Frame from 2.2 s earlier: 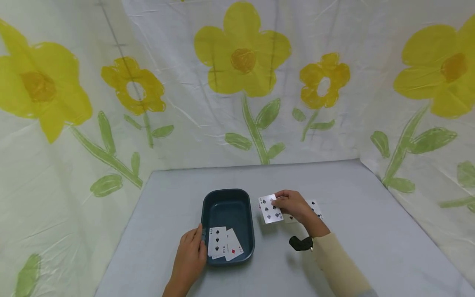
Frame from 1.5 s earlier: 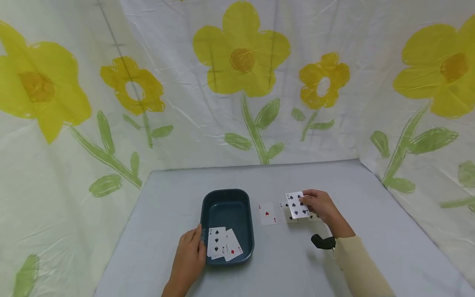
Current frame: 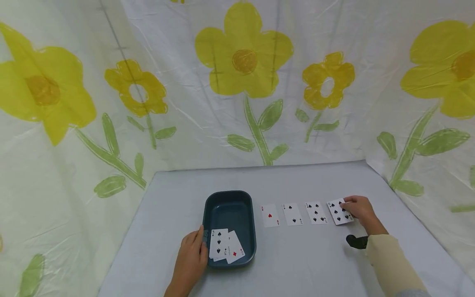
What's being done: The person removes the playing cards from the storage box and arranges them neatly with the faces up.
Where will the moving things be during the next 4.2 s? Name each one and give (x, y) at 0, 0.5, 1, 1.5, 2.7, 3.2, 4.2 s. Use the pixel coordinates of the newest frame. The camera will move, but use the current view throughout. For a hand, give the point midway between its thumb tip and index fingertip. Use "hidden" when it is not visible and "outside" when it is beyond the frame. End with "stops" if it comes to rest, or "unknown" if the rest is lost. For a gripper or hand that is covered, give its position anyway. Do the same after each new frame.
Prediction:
right hand: (342, 204) (343, 206) (343, 206) (345, 205) (277, 187) (243, 201) (220, 224)

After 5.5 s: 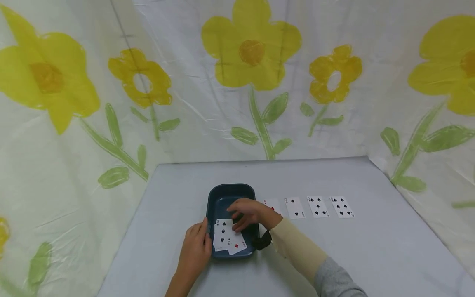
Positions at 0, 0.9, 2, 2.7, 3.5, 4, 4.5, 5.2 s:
three of spades card: (223, 233) (223, 235) (220, 236) (221, 227) (228, 219) (247, 218) (265, 223) (277, 237)
right hand: (225, 211) (225, 210) (221, 216) (221, 219) (229, 212) (248, 211) (266, 215) (277, 230)

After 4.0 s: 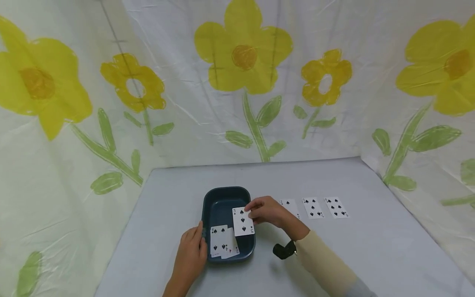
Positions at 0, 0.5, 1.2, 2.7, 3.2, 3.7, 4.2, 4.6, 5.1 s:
three of spades card: (243, 221) (261, 225) (273, 239) (274, 239) (273, 239) (272, 238) (272, 238) (272, 238) hidden
right hand: (243, 214) (261, 218) (273, 232) (272, 235) (273, 231) (276, 219) (259, 203) (236, 209) (223, 222)

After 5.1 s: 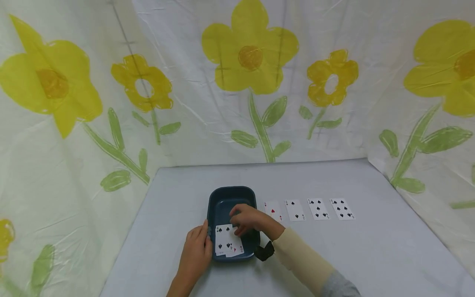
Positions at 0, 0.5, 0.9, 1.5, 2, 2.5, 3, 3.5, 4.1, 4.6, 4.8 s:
joker card: hidden hidden hidden hidden hidden hidden hidden (224, 241) (233, 237) (236, 227) (241, 226)
right hand: (227, 221) (224, 220) (224, 221) (227, 215) (228, 215) (221, 223) (223, 226) (224, 225) (223, 224) (231, 216) (237, 214)

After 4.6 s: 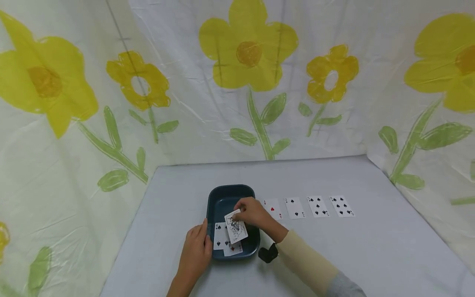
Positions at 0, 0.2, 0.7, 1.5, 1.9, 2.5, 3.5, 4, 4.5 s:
joker card: (236, 226) (241, 225) (256, 223) (288, 229) (299, 232) stops
right hand: (231, 215) (236, 213) (250, 211) (284, 217) (294, 220) (300, 222) (302, 224) (302, 226) (294, 211)

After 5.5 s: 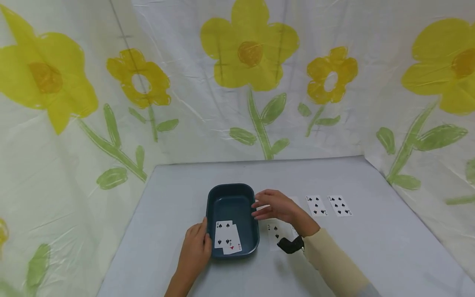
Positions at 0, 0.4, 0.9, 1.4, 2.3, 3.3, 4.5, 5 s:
four of spades card: (223, 234) (223, 234) (223, 234) (219, 234) (212, 234) (210, 233) (216, 230) (221, 226)
right hand: (252, 198) (233, 207) (225, 215) (225, 214) (217, 219) (216, 219) (221, 220) (225, 216)

